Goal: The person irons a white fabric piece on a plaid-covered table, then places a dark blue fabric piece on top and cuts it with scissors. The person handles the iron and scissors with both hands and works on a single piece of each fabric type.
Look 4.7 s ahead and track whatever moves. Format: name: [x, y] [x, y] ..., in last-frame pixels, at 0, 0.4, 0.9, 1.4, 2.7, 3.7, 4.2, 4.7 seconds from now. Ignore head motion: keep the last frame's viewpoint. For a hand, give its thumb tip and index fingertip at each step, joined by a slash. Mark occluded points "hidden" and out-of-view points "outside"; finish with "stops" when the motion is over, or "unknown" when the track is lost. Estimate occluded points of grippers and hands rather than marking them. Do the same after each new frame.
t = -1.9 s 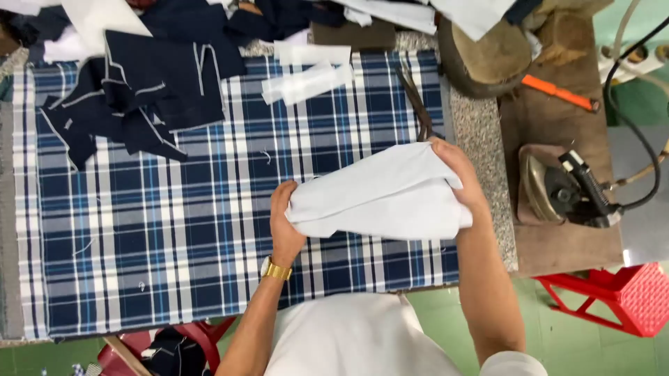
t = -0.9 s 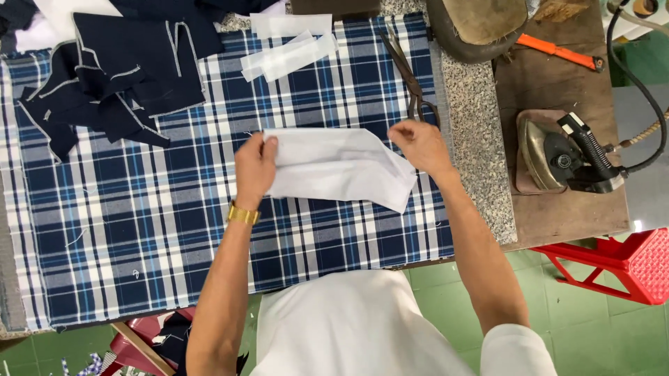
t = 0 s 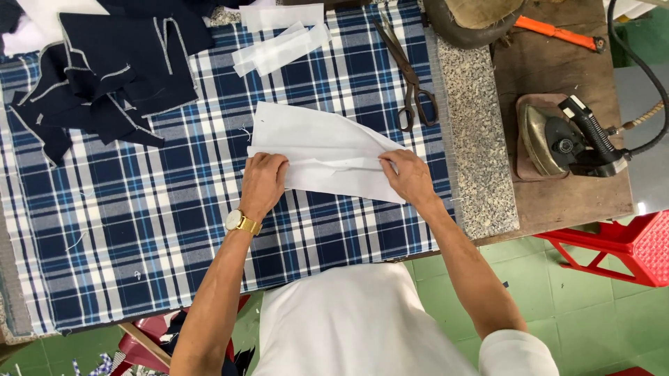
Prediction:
large white fabric piece: [324, 154] [328, 152] [332, 153] [336, 166] [289, 129] [293, 157] [294, 159] [285, 158]
left hand: [287, 163]/[287, 164] [288, 166]/[294, 168] [300, 177]/[299, 177] [286, 197]/[272, 205] [234, 210]/[244, 216] [287, 184]/[277, 161] [279, 193]/[263, 171] [247, 228]/[231, 226]
right hand: [382, 161]/[381, 160] [396, 155]/[390, 151] [386, 171]/[389, 171] [424, 168]/[420, 161] [383, 178]/[385, 175] [347, 161]/[353, 132] [365, 165]/[376, 139] [373, 200]/[378, 204]

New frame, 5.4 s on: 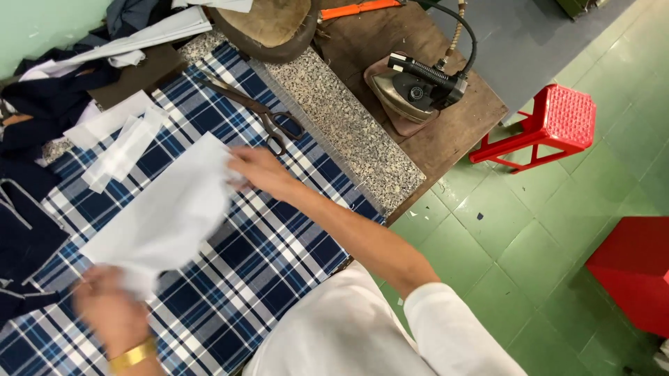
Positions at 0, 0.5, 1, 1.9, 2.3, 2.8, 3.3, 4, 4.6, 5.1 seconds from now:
large white fabric piece: [167, 217] [125, 185] [202, 230] [202, 230] [203, 229] [204, 234] [202, 233] [204, 224] [203, 231] [206, 231]
left hand: [127, 296]/[112, 273] [78, 310]/[62, 306] [186, 318]/[168, 317] [194, 268]/[164, 254] [200, 274]/[168, 259] [184, 253]/[153, 240] [189, 257]/[157, 240] [235, 292]/[203, 275] [208, 262]/[176, 243] [210, 262]/[179, 243]
right hand: [227, 169]/[220, 155] [251, 164]/[238, 148] [297, 222]/[299, 210] [239, 216]/[230, 188] [241, 225]/[234, 191] [211, 249]/[195, 221] [224, 228]/[212, 196] [262, 249]/[256, 213] [221, 248]/[212, 217] [332, 177]/[330, 157]

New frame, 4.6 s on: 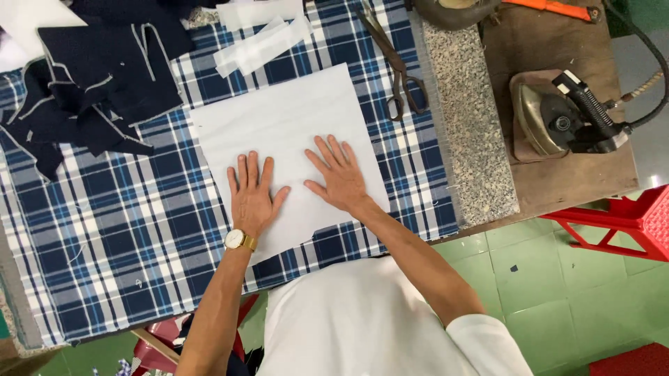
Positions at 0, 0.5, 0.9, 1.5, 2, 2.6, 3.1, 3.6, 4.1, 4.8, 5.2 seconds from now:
left hand: [289, 189]/[270, 159] [290, 190]/[272, 160] [244, 205]/[220, 200] [250, 204]/[219, 200] [251, 204]/[220, 199] [253, 204]/[222, 199] [250, 204]/[219, 200] [250, 205]/[218, 200] [256, 207]/[228, 199] [252, 205]/[222, 201] [389, 143]/[370, 125]
right hand: [304, 183]/[307, 151] [433, 169]/[444, 149] [638, 170]/[668, 152] [597, 152]/[617, 113] [595, 155]/[615, 112] [599, 156]/[615, 112] [594, 153]/[614, 112] [597, 153]/[613, 112] [596, 151]/[614, 113] [599, 153]/[615, 111] [605, 142]/[619, 109]

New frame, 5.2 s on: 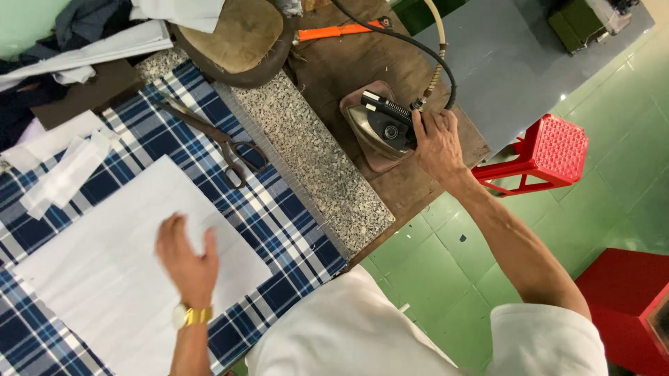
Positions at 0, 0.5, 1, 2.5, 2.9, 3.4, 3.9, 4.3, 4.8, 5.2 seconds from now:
left hand: [211, 229]/[186, 219] [370, 118]/[378, 85] [373, 112]/[373, 95] [294, 251]/[287, 241] stops
right hand: [424, 138]/[415, 110] [424, 141]/[420, 110] [424, 140]/[419, 109] [419, 153]/[413, 111] [416, 152]/[414, 110] [418, 152]/[412, 113] stops

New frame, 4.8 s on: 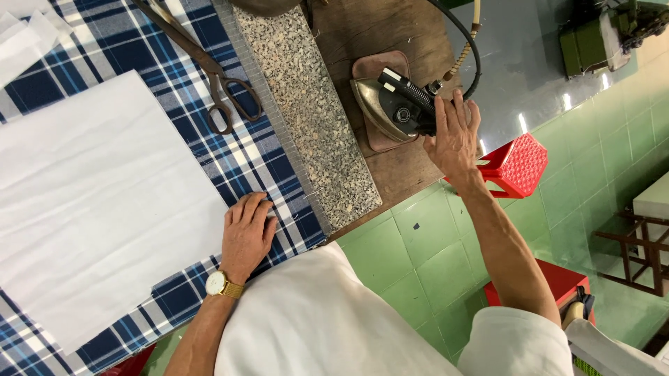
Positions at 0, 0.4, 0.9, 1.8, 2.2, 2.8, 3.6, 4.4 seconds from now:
left hand: [276, 216]/[271, 204] [276, 216]/[271, 204] [277, 216]/[271, 204] [277, 215]/[272, 204] [296, 206]/[293, 196] [420, 153]/[422, 145] [433, 149]/[436, 143] [434, 147]/[434, 142]
right hand: [429, 136]/[437, 97] [431, 137]/[437, 97] [435, 134]/[436, 98] [430, 138]/[439, 95] [436, 133]/[438, 93] [442, 132]/[443, 96] [443, 132]/[444, 97] [448, 126]/[440, 95]

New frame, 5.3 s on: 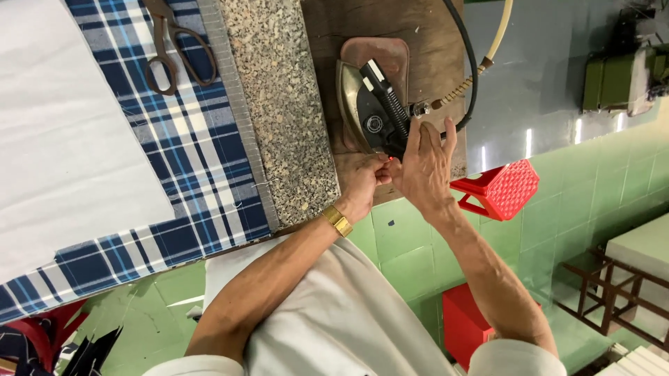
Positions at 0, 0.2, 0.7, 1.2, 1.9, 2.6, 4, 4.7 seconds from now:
steam iron with black handle: [378, 111] [379, 112] [377, 118] [377, 120] [377, 117] [374, 118] [370, 125] [371, 133]
large dark tailor's scissors: [162, 16] [162, 16] [162, 16] [162, 16] [221, 94] [316, 184] [324, 198] [261, 185]
left hand: [384, 160]/[392, 158] [383, 162]/[392, 161] [383, 164]/[389, 166] [286, 90]/[267, 86] [232, 77]/[238, 81] [335, 175]/[325, 172] [340, 190]/[333, 188] [276, 186]/[258, 176]

